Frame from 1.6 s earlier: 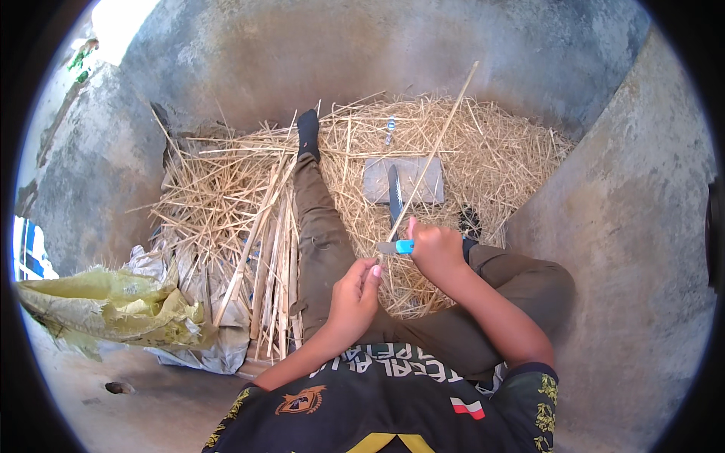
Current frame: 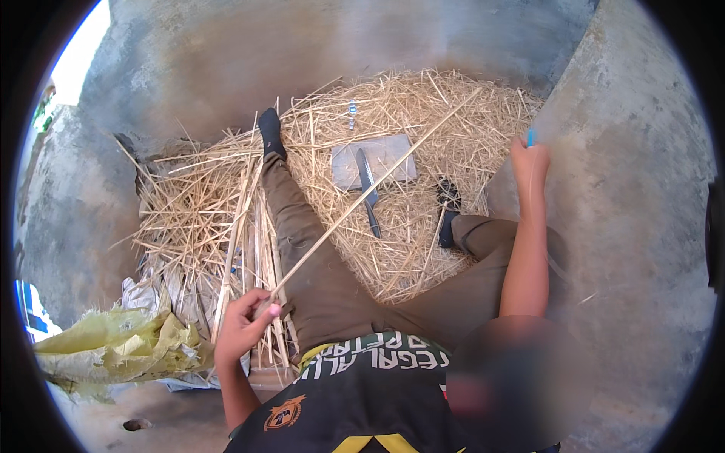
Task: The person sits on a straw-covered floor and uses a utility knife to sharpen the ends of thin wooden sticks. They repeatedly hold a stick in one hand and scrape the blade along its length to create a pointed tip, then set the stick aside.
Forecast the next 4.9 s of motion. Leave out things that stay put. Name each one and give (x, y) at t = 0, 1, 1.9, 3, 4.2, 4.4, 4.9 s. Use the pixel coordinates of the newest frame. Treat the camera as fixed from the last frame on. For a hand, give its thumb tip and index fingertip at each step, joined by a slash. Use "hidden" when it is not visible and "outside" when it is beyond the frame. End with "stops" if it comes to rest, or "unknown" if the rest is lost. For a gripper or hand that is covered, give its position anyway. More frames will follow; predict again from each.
long thin wooden stick: (372, 188) (388, 147) (411, 150) (415, 157) (429, 174) (439, 189) (362, 180)
blue utility knife: (530, 147) (401, 216) (415, 206) (437, 169) (447, 186) (487, 146) (476, 161)
left hand: (277, 306)/(276, 307) (357, 248)/(359, 256) (370, 252)/(377, 272) (377, 254)/(378, 277) (364, 294)/(361, 319) (369, 305)/(364, 325) (335, 287)/(338, 281)
right hand: (518, 139)/(520, 155) (390, 197)/(401, 207) (406, 185)/(418, 199) (438, 157)/(441, 158) (438, 171)/(443, 171) (476, 145)/(479, 148) (468, 157)/(479, 158)

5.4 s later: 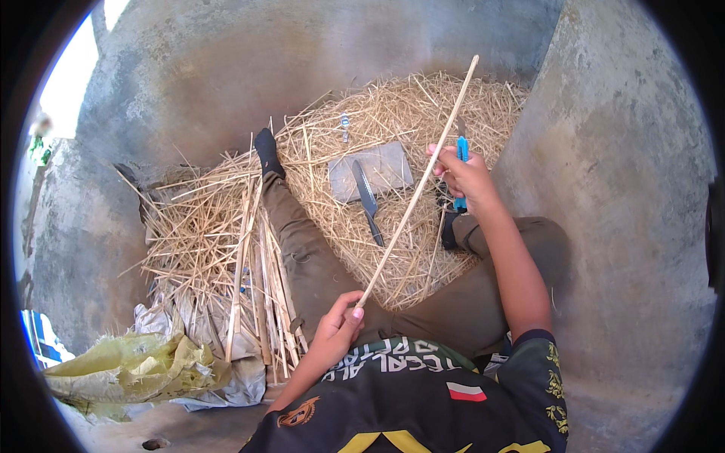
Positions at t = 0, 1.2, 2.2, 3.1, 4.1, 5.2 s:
long thin wooden stick: (421, 186) (396, 180) (449, 178) (384, 175) (382, 167) (396, 190)
blue utility knife: (462, 165) (419, 191) (525, 75) (411, 192) (440, 58) (459, 83)
left hand: (360, 308)/(365, 298) (368, 268)/(371, 291) (385, 288)/(384, 312) (352, 282)/(357, 301) (351, 282)/(358, 303) (358, 293)/(359, 309)
right hand: (437, 150)/(432, 157) (409, 164)/(422, 187) (522, 62)/(521, 79) (397, 172)/(417, 193) (434, 50)/(441, 67) (451, 85)/(455, 89)

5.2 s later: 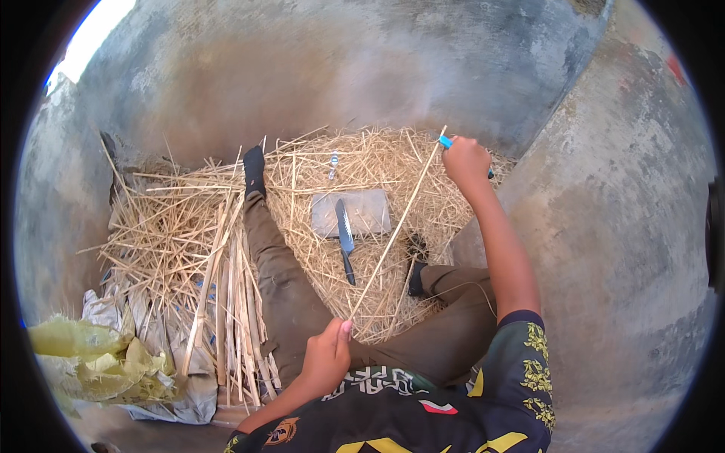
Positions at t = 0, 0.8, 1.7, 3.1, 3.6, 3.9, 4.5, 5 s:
long thin wooden stick: (394, 234) (394, 233) (394, 226) (383, 235) (402, 251) (407, 252) (360, 258) (367, 249)
blue utility knife: (457, 149) (433, 204) (432, 201) (445, 212) (394, 286) (397, 289) (394, 262) (386, 264)
left hand: (348, 323)/(344, 338) (352, 324)/(348, 339) (343, 321)/(342, 345) (353, 317)/(352, 307) (369, 304)/(370, 303) (365, 303)/(373, 310) (329, 299)/(339, 302) (326, 305)/(338, 307)
right hand: (450, 150)/(451, 153) (422, 197)/(431, 213) (425, 184)/(434, 203) (436, 193)/(447, 208) (382, 269)/(396, 279) (384, 272)/(399, 284) (401, 273)/(402, 261) (398, 267)/(384, 256)

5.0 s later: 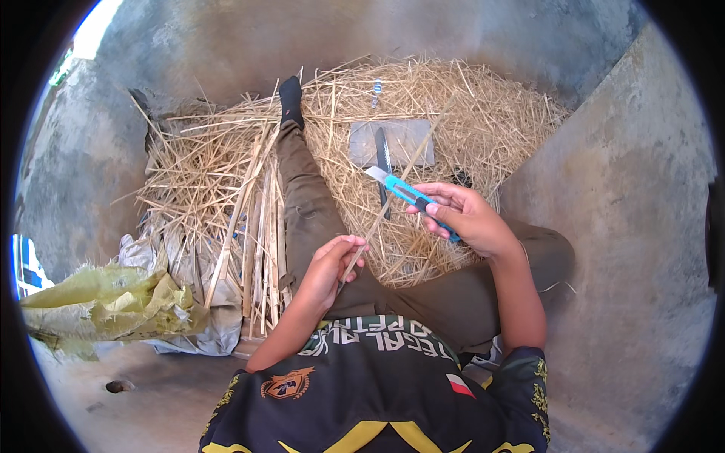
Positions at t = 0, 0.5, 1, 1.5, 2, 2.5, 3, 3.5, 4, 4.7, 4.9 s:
long thin wooden stick: (400, 181) (385, 172) (385, 162) (388, 166) (384, 161) (388, 165) (384, 156) (371, 163) (373, 163) (367, 144) (364, 141)
blue utility knife: (416, 199) (396, 207) (398, 220) (390, 233) (397, 220) (417, 193) (435, 176) (430, 164) (422, 170) (408, 108) (419, 82)
left hand: (348, 240)/(362, 243) (346, 231)/(354, 233) (354, 234)/(357, 233) (353, 230)/(355, 233) (347, 233)/(355, 239) (351, 243)/(357, 244) (338, 236)/(339, 236) (331, 240)/(333, 241) (334, 243)/(336, 244) (340, 231)/(340, 215) (340, 225)/(345, 213)
right hand: (428, 205)/(415, 190) (408, 220)/(400, 205) (403, 229)/(413, 219) (395, 236)/(408, 227) (403, 225)/(413, 213) (418, 195)/(423, 214) (433, 177)/(419, 189) (431, 172)/(423, 158) (424, 180)/(422, 165) (418, 115)/(408, 115) (426, 85)/(407, 94)

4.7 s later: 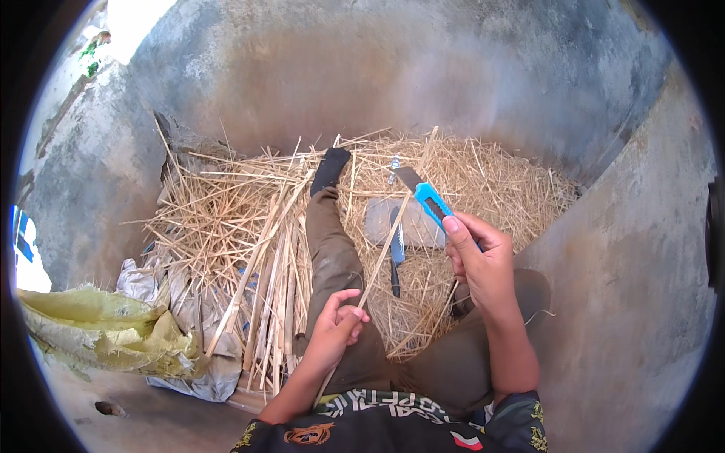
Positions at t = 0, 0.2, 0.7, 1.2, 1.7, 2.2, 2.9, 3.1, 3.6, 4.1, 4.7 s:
long thin wooden stick: (392, 232) (389, 228) (372, 214) (402, 222) (419, 203) (411, 216) (427, 231) (442, 245) (434, 248) (437, 245) (449, 256)
blue utility knife: (441, 214) (454, 191) (431, 199) (462, 201) (459, 198) (440, 201) (465, 185) (492, 168) (485, 169) (494, 170) (516, 175)
left hand: (360, 313)/(360, 296) (360, 306)/(365, 295) (342, 312)/(348, 299) (378, 302)/(390, 298) (401, 246)/(405, 259) (397, 265)/(401, 277) (404, 283)/(402, 302) (413, 298)/(410, 315) (411, 282)/(412, 295) (410, 299)/(410, 316) (422, 308)/(424, 313)
right hand: (450, 223)/(439, 219) (460, 196)/(441, 200) (434, 195)/(418, 196) (438, 188)/(423, 187) (440, 188)/(436, 193) (431, 197)/(443, 204) (459, 183)/(470, 186) (487, 173)/(492, 178) (480, 174)/(486, 181) (491, 171)/(496, 177) (511, 179)/(517, 183)

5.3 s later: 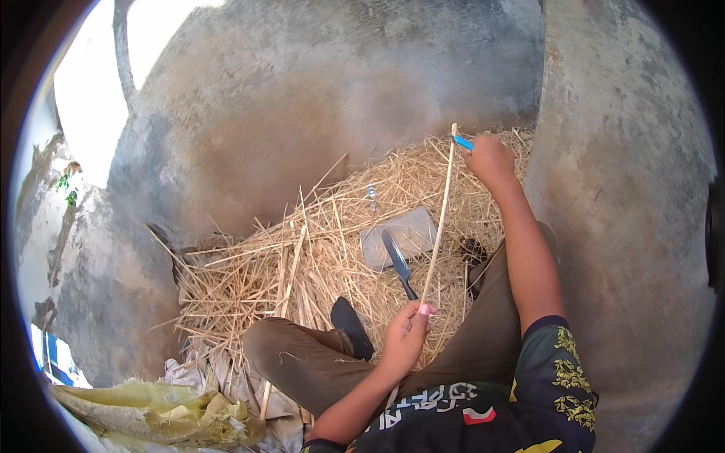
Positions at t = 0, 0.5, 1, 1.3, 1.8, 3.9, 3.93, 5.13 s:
long thin wooden stick: (435, 251) (431, 251) (427, 253) (436, 256) (396, 255) (409, 252) (405, 250) (370, 251)
blue utility knife: (471, 147) (468, 151) (461, 153) (475, 146) (421, 189) (437, 182) (433, 188) (388, 253)
left hand: (425, 308)/(433, 314) (417, 304)/(422, 315) (418, 306)/(421, 317) (423, 310)/(425, 321) (391, 283)/(397, 300) (398, 292)/(401, 318) (396, 290)/(398, 317) (366, 273)/(371, 272)
right hand: (470, 152)/(479, 155) (465, 156)/(474, 159) (457, 157)/(467, 159) (474, 152)/(481, 154) (427, 194)/(432, 197) (428, 185)/(439, 185) (424, 191)/(434, 190) (389, 242)/(393, 242)

